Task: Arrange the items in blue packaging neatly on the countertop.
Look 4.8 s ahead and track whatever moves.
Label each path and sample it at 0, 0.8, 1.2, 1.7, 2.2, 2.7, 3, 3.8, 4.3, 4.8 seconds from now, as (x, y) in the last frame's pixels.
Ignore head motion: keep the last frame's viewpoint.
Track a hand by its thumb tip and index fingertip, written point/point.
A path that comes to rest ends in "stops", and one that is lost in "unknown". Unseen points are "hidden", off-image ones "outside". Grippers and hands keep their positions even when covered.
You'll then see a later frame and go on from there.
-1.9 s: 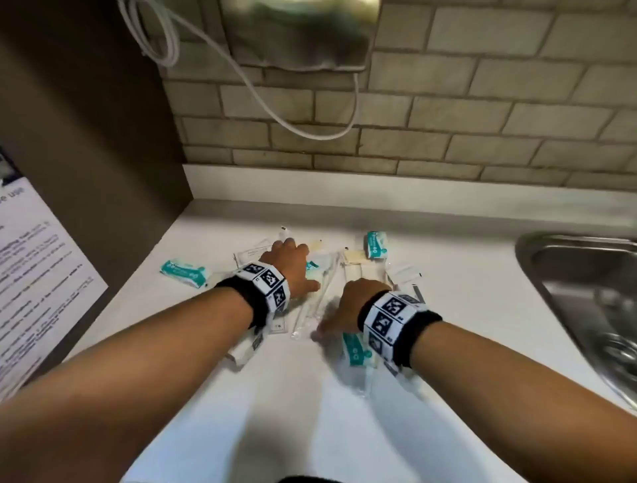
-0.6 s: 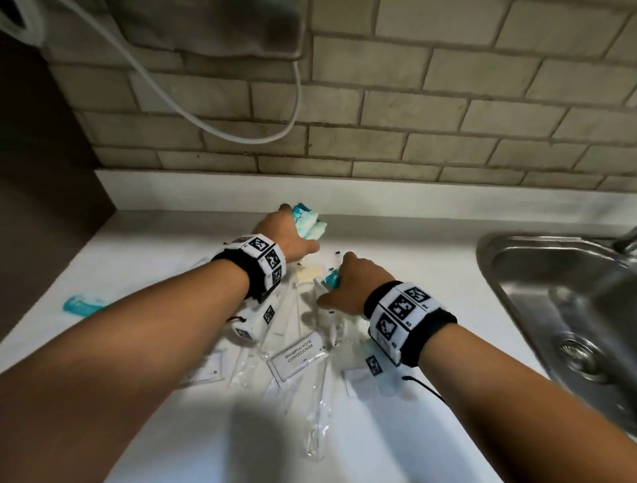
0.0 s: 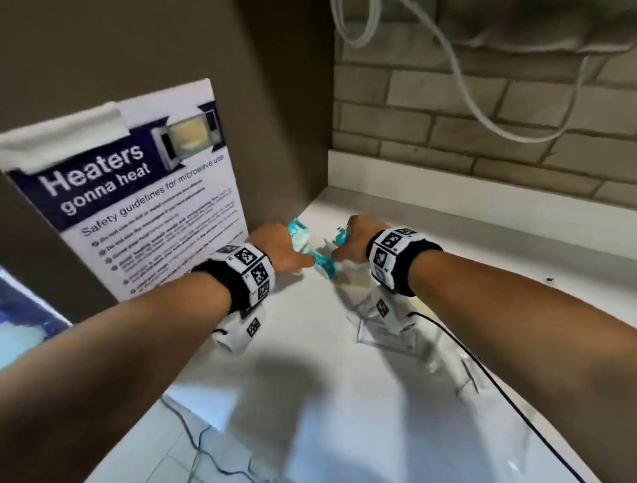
teal and white packet: (341, 236) (337, 231) (349, 217) (352, 217) (353, 222) (347, 221) (344, 231) (380, 220) (362, 202) (339, 220)
teal and white packet: hidden (323, 233) (336, 217) (334, 222) (335, 227) (329, 226) (323, 239) (332, 240) (337, 225) (330, 237)
teal and white packet: (299, 234) (298, 234) (307, 238) (316, 257) (308, 255) stops
teal and white packet: (302, 242) (285, 262) (294, 264) (305, 267) (296, 287) (303, 279) (299, 273) stops
left hand: (313, 257)/(291, 248) (306, 259)/(306, 261) (303, 256)/(297, 232) (296, 279)/(315, 256) (311, 262)/(281, 283) (306, 277)/(295, 265) (313, 221)/(308, 221) (328, 213)/(327, 220) (331, 209)/(323, 210) (324, 221)/(324, 225)
right hand: (329, 256)/(349, 239) (327, 252)/(335, 236) (336, 233)/(346, 211) (338, 236)/(345, 217) (337, 240)/(346, 222) (330, 240)/(339, 222) (329, 251)/(333, 230) (363, 201)/(379, 199) (361, 203)/(371, 187) (341, 218)/(341, 211)

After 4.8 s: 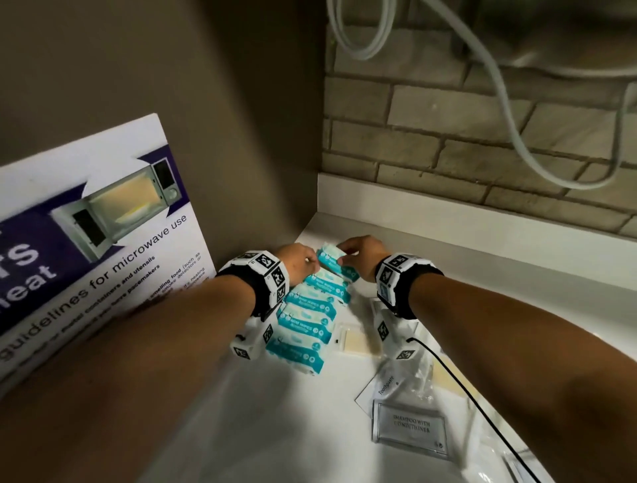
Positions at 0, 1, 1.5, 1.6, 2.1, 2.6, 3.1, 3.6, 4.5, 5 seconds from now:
teal and white packet: (312, 303) (312, 303) (312, 303) (312, 303) (310, 324) (289, 298) (289, 297) stops
teal and white packet: (336, 263) (314, 260) (312, 258) (311, 259) (322, 266) stops
teal and white packet: (326, 285) (324, 284) (323, 282) (324, 282) (303, 277) stops
teal and white packet: (305, 325) (305, 325) (305, 325) (305, 325) (313, 346) (297, 335) (299, 334) (300, 333) (291, 334) (302, 334)
teal and white packet: (296, 354) (296, 354) (296, 354) (296, 354) (296, 354) (298, 367) (301, 366) (302, 368) (286, 362) (288, 356)
left hand: (318, 266)/(318, 269) (283, 296)/(311, 271) (285, 295)/(310, 271) (285, 295)/(310, 272) (309, 335)/(311, 312) (298, 354)/(292, 318) (304, 347)/(295, 315) (302, 349)/(294, 315) (288, 360)/(296, 332) (294, 355)/(297, 330)
right hand: (338, 259)/(337, 249) (321, 266)/(316, 256) (320, 266)/(316, 258) (319, 267)/(315, 259) (311, 313)/(309, 310) (298, 307)/(294, 295) (298, 304)/(298, 295) (298, 306)/(301, 299) (302, 316)/(287, 305) (301, 314)/(286, 307)

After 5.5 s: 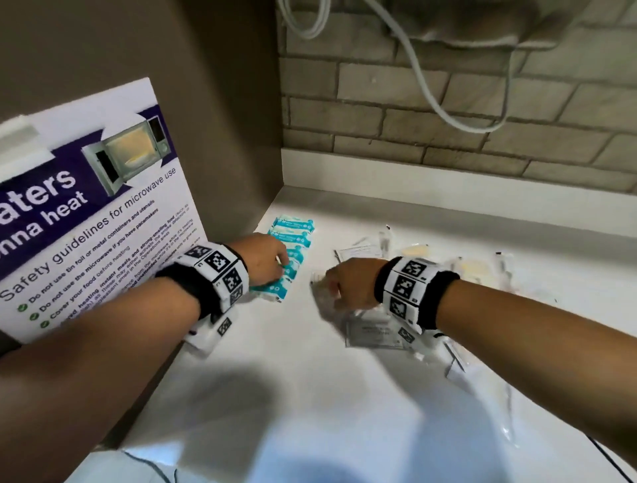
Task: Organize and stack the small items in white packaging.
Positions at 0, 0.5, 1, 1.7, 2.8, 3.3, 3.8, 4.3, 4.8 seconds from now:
teal and white packet: (287, 272) hidden hidden hidden hidden hidden (270, 267) stops
white shampoo sachet: (358, 254) (370, 252) (405, 229) (369, 254) (436, 258) (391, 241) (316, 213) (341, 223) (353, 243)
white shampoo sachet: (374, 333) (373, 324) (427, 239) (423, 261) (467, 340) (438, 309) (351, 264) (383, 274) (365, 250)
white shampoo sachet: hidden hidden (483, 351) (483, 351) (478, 352) (440, 314) (354, 267) (386, 278) (366, 254)
left hand: (282, 269)/(287, 264) (355, 261)/(348, 255) (398, 231)/(398, 223) (353, 246)/(363, 234) (413, 243)/(425, 235) (369, 227)/(383, 220) (297, 206)/(309, 197) (325, 215)/(338, 209) (357, 219)/(372, 228)
right hand: (332, 306)/(334, 295) (378, 337)/(375, 317) (439, 248)/(423, 241) (436, 257)/(427, 252) (486, 359)/(463, 336) (463, 325)/(455, 310) (370, 271)/(353, 250) (408, 288)/(377, 274) (368, 264)/(371, 232)

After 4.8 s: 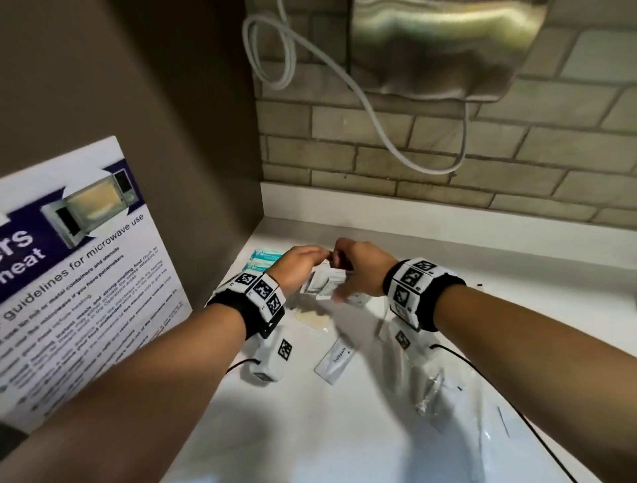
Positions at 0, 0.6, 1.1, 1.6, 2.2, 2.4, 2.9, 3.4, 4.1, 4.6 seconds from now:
white shampoo sachet: (320, 280) (298, 321) (303, 335) (330, 374) (329, 371) (331, 368) (331, 376) (333, 389) (324, 388) (327, 383)
white shampoo sachet: (334, 286) (308, 328) (314, 352) (330, 378) (329, 374) (331, 371) (331, 379) (333, 392) (324, 391) (327, 386)
white shampoo sachet: (336, 289) (308, 332) (314, 355) (330, 381) (329, 378) (331, 373) (331, 381) (333, 394) (324, 393) (327, 388)
left hand: (327, 255)/(340, 264) (299, 321)/(304, 302) (297, 347)/(305, 327) (322, 391)/(339, 364) (332, 404)/(319, 366) (327, 387)/(322, 356) (337, 401)/(329, 371) (330, 414)/(324, 392) (319, 417)/(312, 396) (321, 395)/(319, 371)
right hand: (337, 299)/(339, 267) (315, 353)/(324, 293) (343, 376)/(344, 342) (342, 404)/(346, 376) (327, 394)/(342, 370) (329, 393)/(340, 374) (338, 406)/(346, 382) (339, 415)/(354, 407) (330, 406)/(343, 393) (324, 404)/(335, 382)

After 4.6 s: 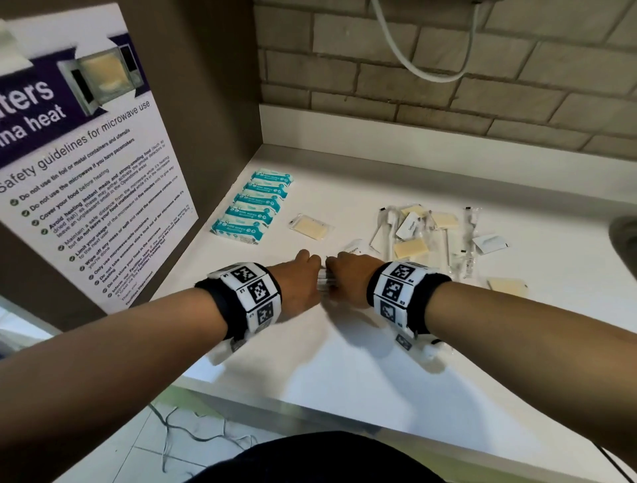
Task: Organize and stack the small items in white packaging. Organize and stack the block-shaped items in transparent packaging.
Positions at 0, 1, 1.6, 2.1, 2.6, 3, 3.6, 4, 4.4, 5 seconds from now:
white shampoo sachet: (323, 277) (329, 171) (330, 188) stops
white shampoo sachet: (323, 280) (329, 172) (329, 190) stops
white shampoo sachet: (323, 282) (329, 174) (329, 192) stops
soap bar in clear wrap: (310, 227) (310, 227) (310, 227) (310, 227) (310, 227) (310, 227) (336, 242) (412, 195) (483, 191) (474, 186)
soap bar in clear wrap: (410, 248) (410, 248) (410, 248) (410, 248) (410, 248) (414, 243) (422, 235) (427, 229) (494, 187) (476, 190)
left hand: (318, 283)/(317, 268) (314, 173)/(309, 182) (315, 180)/(315, 187) (313, 196)/(328, 187) (314, 196)/(325, 185) (312, 207)/(323, 199) (332, 246)/(331, 239) (409, 194)/(407, 197) (508, 190)/(492, 190) (476, 181)/(480, 162)
right hand: (321, 290)/(331, 277) (343, 176)/(348, 180) (341, 189)/(344, 194) (338, 200)/(340, 190) (338, 202)/(339, 188) (362, 201)/(363, 195) (422, 251)/(415, 237) (436, 227)/(424, 214) (486, 202)/(504, 171) (521, 291)/(513, 280)

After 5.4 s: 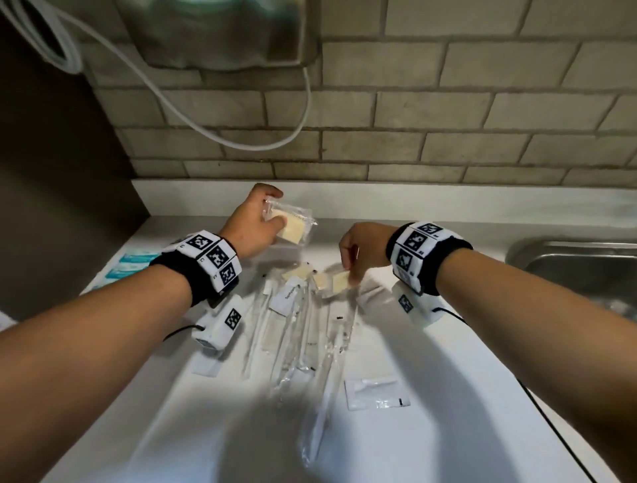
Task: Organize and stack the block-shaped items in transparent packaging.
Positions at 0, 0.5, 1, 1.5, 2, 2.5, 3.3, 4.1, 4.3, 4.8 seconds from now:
soap bar in clear wrap: (290, 225) (277, 226) (259, 227) (237, 249) (200, 282) (170, 311) (165, 326) (169, 328) (169, 335) (177, 332)
soap bar in clear wrap: (293, 228) (280, 229) (262, 229) (240, 252) (203, 284) (172, 313) (167, 328) (170, 330) (170, 337) (178, 333)
soap bar in clear wrap: (339, 283) (325, 276) (292, 268) (286, 257) (179, 291) (112, 328) (111, 344) (118, 341) (120, 348) (132, 343)
soap bar in clear wrap: (321, 281) (323, 280) (293, 273) (291, 262) (204, 288) (153, 320) (150, 334) (154, 334) (154, 341) (164, 337)
soap bar in clear wrap: (298, 272) (298, 272) (290, 270) (290, 259) (204, 286) (157, 317) (151, 332) (156, 332) (156, 340) (165, 336)
left hand: (283, 219)/(283, 195) (268, 215)/(269, 194) (251, 217)/(252, 197) (228, 242)/(240, 228) (189, 258)/(204, 265) (149, 330)/(165, 291) (143, 344)/(147, 324) (146, 343)/(153, 326) (141, 352)/(150, 335) (153, 347)/(161, 328)
right hand: (354, 286)/(350, 271) (333, 276)/(323, 270) (305, 274)/(287, 255) (302, 261)/(298, 244) (210, 299)/(219, 277) (163, 337)/(178, 279) (163, 341)/(170, 315) (158, 347)/(171, 329) (160, 355)/(175, 334) (158, 350)/(180, 324)

